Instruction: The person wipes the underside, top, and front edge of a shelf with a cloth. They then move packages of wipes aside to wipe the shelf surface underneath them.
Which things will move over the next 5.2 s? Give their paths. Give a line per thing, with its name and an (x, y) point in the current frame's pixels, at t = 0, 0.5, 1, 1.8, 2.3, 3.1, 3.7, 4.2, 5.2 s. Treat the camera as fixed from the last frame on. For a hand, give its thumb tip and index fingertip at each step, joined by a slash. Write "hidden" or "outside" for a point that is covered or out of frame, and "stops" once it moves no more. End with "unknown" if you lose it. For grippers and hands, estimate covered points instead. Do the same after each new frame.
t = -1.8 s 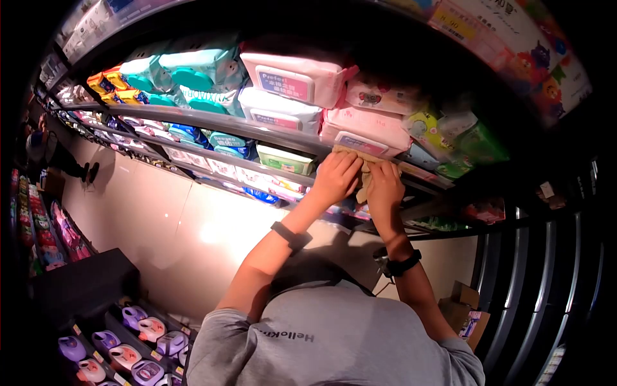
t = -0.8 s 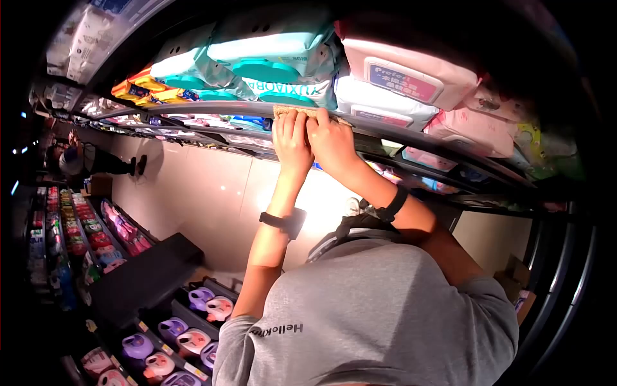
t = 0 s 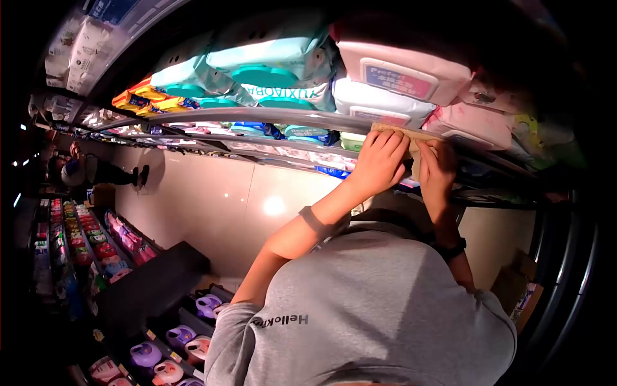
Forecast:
tan cleaning cloth: (413, 142) (418, 156) (479, 184) (401, 81) (365, 68) (379, 71) (390, 69) (391, 81) (367, 62)
left hand: (401, 163)/(407, 135) (389, 125)/(404, 100) (427, 93)/(416, 33) (361, 38)/(356, 10) (345, 22)/(353, 5) (353, 25)/(358, 14) (347, 3)/(345, 18) (352, 19)/(354, 15) (262, 19)/(261, 7)
right hand: (423, 152)/(419, 140) (438, 159)/(436, 146) (507, 169)/(515, 157) (411, 80)/(443, 59) (355, 75)/(378, 52) (377, 85)/(399, 62) (387, 79)/(425, 66) (382, 98)/(380, 49) (375, 71)/(376, 36)

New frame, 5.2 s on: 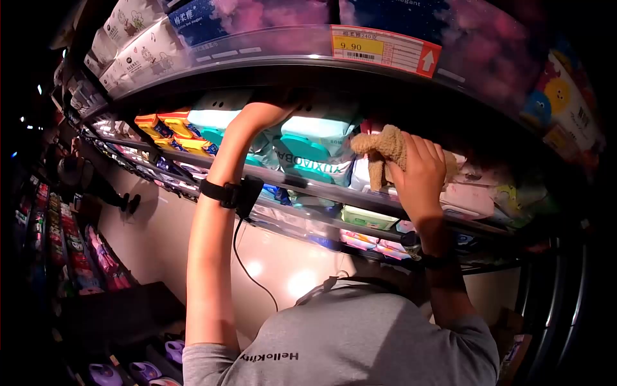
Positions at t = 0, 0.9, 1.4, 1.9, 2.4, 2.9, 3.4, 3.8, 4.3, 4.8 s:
tan cleaning cloth: (389, 150) (307, 145) (301, 144) (281, 141) (308, 145) (277, 143) (280, 131) (220, 125) (214, 134) (218, 128)
left hand: (309, 94)/(307, 82) (296, 94)/(297, 86) (273, 95)/(274, 77) (273, 91)/(273, 73) (282, 91)/(281, 74) (280, 90)/(279, 77) (215, 107)/(222, 86) (212, 109)/(223, 98) (210, 104)/(222, 102) (209, 100)/(223, 92)
right hand: (393, 158)/(400, 130) (293, 157)/(315, 126) (296, 144)/(284, 114) (267, 142)/(278, 118) (305, 153)/(307, 114) (288, 141)/(277, 109) (288, 116)/(292, 106) (214, 119)/(225, 109) (212, 134)/(217, 115) (198, 130)/(225, 116)

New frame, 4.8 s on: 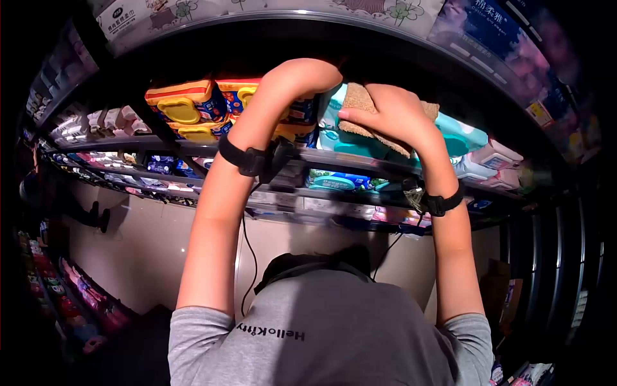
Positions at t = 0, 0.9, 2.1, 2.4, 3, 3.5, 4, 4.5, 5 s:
tan cleaning cloth: (371, 114) (354, 108) (360, 130) (394, 127) (360, 119) (339, 105) (309, 97) (271, 103) (275, 99)
left hand: (337, 71)/(342, 64) (329, 61)/(332, 49) (335, 58)/(341, 53) (337, 60)/(338, 53) (316, 52)/(306, 40) (212, 76)/(207, 90) (218, 73)/(226, 57) (222, 73)/(230, 66) (222, 80)/(230, 75)
right hand: (342, 112)/(366, 98) (314, 109)/(356, 102) (340, 152)/(321, 126) (366, 146)/(373, 109) (334, 118)/(349, 82) (303, 86)/(320, 83) (262, 81)/(280, 90) (254, 110)/(244, 83) (279, 114)/(270, 78)

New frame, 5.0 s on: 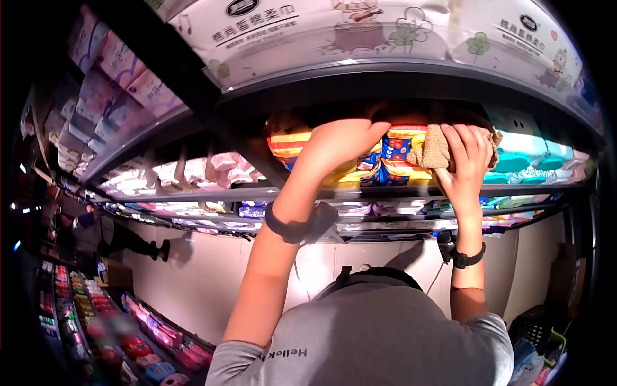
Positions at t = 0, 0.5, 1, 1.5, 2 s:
tan cleaning cloth: (445, 147) (437, 146) (320, 157) (368, 161) (320, 163)
left hand: (386, 125)/(376, 114) (321, 166)/(325, 134) (282, 170)/(276, 140) (285, 167)/(282, 139) (280, 172)/(273, 148)
right hand: (444, 160)/(445, 126) (430, 144)/(436, 117) (304, 165)/(291, 131) (356, 163)/(354, 125) (290, 163)/(294, 134)

